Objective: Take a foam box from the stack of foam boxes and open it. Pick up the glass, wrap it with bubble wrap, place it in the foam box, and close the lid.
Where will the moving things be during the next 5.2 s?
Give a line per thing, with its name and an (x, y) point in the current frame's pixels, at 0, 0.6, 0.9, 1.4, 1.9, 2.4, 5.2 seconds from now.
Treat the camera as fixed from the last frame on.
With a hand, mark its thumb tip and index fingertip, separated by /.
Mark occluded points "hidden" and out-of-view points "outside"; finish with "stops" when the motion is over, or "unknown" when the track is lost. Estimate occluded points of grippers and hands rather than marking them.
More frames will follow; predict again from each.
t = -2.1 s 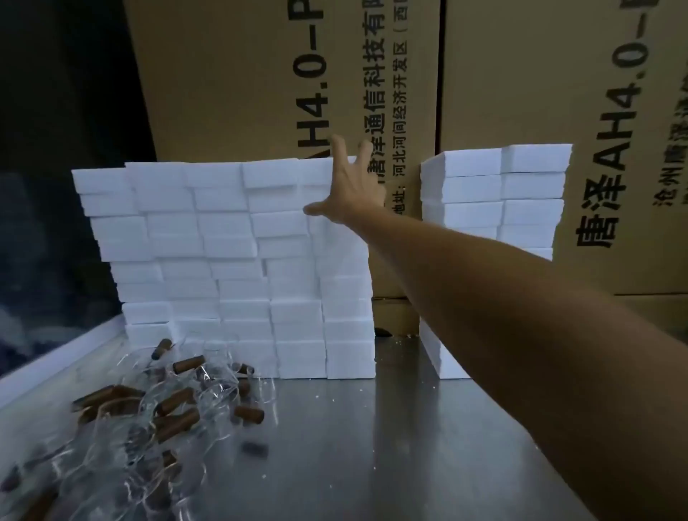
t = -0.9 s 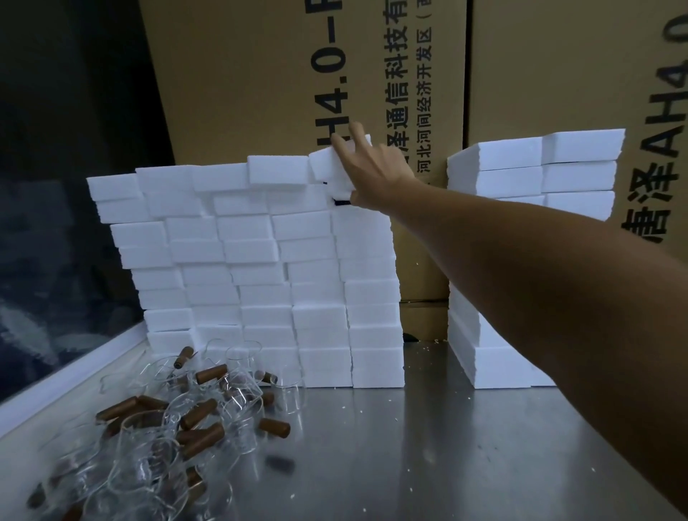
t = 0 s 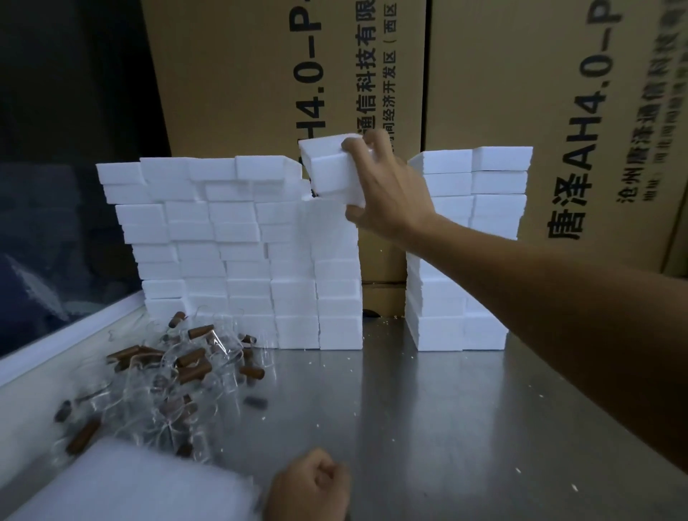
white foam box lid: hidden (360, 424) (386, 431) (407, 440) (420, 438) (414, 420) (387, 449)
white foam box base: hidden (362, 494) (389, 506) outside outside outside outside

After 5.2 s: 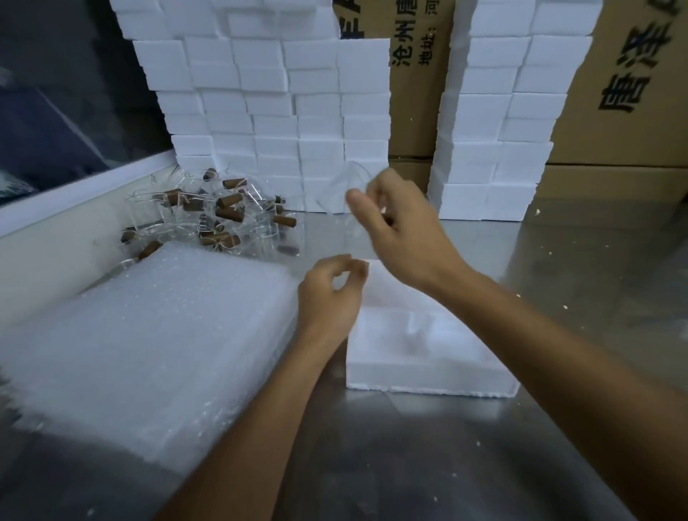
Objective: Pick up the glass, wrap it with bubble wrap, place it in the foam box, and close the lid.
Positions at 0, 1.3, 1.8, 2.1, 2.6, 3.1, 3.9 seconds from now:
glass cup with wooden handle: (350, 191) (443, 269) (438, 275) (438, 275) (480, 248) (511, 248) (450, 275)
bubble wrap pouch: (156, 338) (156, 338) (165, 333) (176, 325) (377, 274) (395, 278) (402, 260)
left hand: (360, 260)/(363, 255) (362, 265)/(367, 223) (260, 279)/(243, 280) (263, 242)/(248, 240) (366, 280)/(387, 266) (387, 261)/(382, 271) (408, 311)/(433, 208)
right hand: (350, 190)/(368, 211) (443, 300)/(462, 238) (440, 305)/(454, 251) (439, 305)/(456, 252) (470, 278)/(507, 240) (477, 270)/(509, 273) (474, 245)/(440, 262)

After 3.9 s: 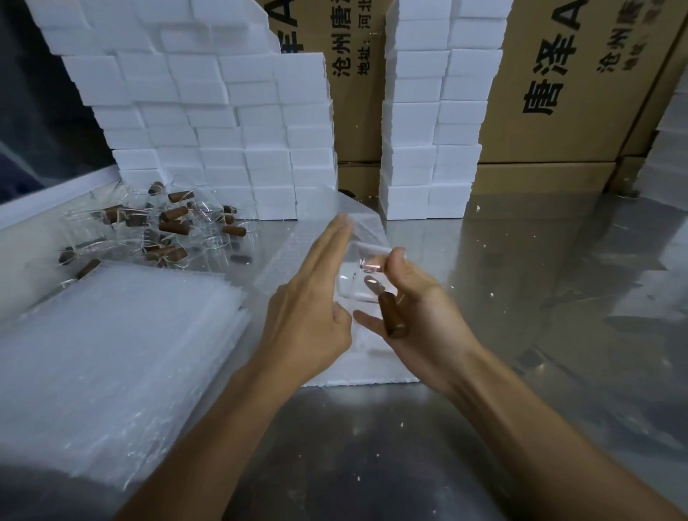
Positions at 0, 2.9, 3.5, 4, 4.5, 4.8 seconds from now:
glass cup with wooden handle: (365, 274) (335, 290) (302, 271) (364, 291) (360, 292) (344, 290)
bubble wrap pouch: (317, 263) (364, 295) (337, 217) (416, 223) (407, 233) (380, 228)
left hand: (340, 309)/(349, 213) (346, 261)/(312, 247) (309, 235)/(314, 228) (375, 276)/(358, 260) (385, 280)/(374, 261) (364, 269)/(357, 249)
right hand: (385, 245)/(356, 262) (377, 287)/(359, 270) (371, 258)/(397, 243) (416, 245)/(409, 259) (430, 231)/(426, 238) (402, 239)/(424, 192)

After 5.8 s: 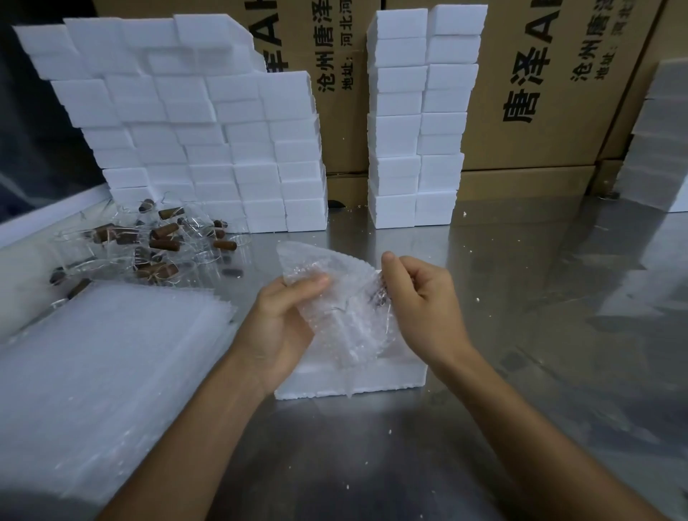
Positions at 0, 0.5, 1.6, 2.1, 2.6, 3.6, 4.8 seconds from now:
glass cup with wooden handle: (348, 319) (357, 311) (369, 311) (327, 284) (330, 292) (315, 304) (337, 299)
bubble wrap pouch: (341, 303) (349, 300) (373, 299) (341, 277) (338, 288) (322, 301) (337, 299)
left hand: (335, 282)/(341, 272) (326, 292)/(318, 277) (396, 310)/(371, 340) (356, 286)/(345, 269) (359, 313)/(328, 282) (347, 299)/(303, 301) (312, 277)/(346, 271)
right hand: (386, 254)/(401, 299) (388, 252)/(393, 287) (412, 246)/(403, 276) (385, 258)/(367, 255) (365, 287)/(352, 271) (318, 325)/(329, 279) (327, 343)/(330, 304)

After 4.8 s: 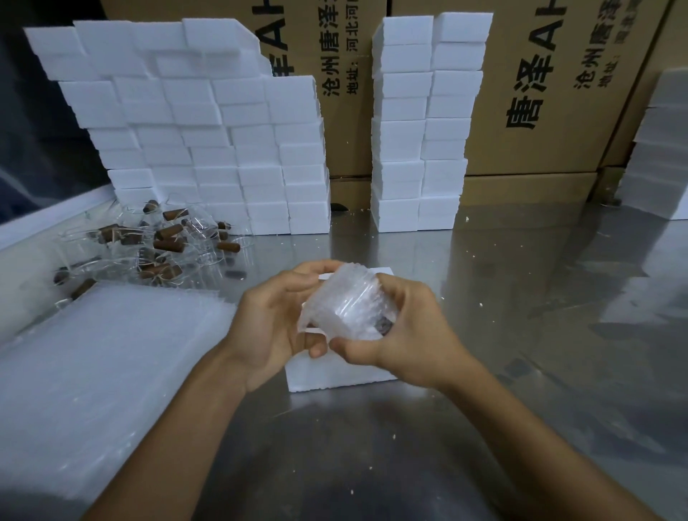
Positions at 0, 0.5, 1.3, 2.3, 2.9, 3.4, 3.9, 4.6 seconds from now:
white foam box lid: (349, 279) (349, 279) (349, 279) (349, 279) (349, 279) (349, 279) (359, 288) (358, 312)
glass cup with wooden handle: (346, 304) (354, 302) (353, 298) (332, 319) (337, 324) (340, 326) (340, 326) hidden
bubble wrap pouch: (348, 304) (357, 302) (363, 298) (339, 318) (346, 323) (346, 326) (346, 326) hidden
left hand: (319, 281)/(352, 275) (351, 293)/(356, 289) (358, 330)/(337, 275) (342, 344)/(320, 302) (346, 331)/(330, 284) (318, 296)/(298, 272) (288, 273)/(297, 261) (313, 312)/(304, 301)
right hand: (332, 347)/(337, 308) (353, 319)/(346, 283) (351, 326)/(372, 269) (367, 304)/(366, 298) (386, 319)/(388, 311) (408, 285)/(412, 267) (439, 266)/(428, 259) (409, 298)/(404, 294)

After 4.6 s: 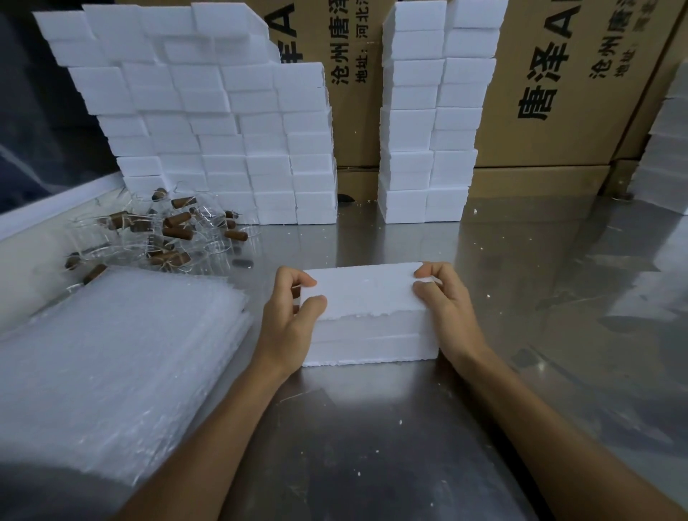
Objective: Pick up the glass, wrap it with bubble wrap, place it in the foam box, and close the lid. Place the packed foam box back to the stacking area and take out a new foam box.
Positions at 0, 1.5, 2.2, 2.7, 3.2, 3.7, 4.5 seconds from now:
white foam box lid: (368, 298) (354, 293) (353, 287) (361, 273) (367, 236) (365, 197) hidden
white foam box base: (370, 344) (351, 341) (349, 333) (362, 321) (364, 270) (360, 221) hidden
left hand: (322, 298)/(313, 288) (322, 314)/(303, 272) (309, 313)/(298, 266) (338, 294)/(328, 260) (355, 318)/(351, 293) (357, 315)/(354, 309) unknown
right hand: (418, 287)/(412, 282) (396, 341)/(396, 273) (400, 348)/(400, 267) (369, 329)/(383, 275) (373, 267)/(379, 231) (370, 223)/(372, 198) unknown

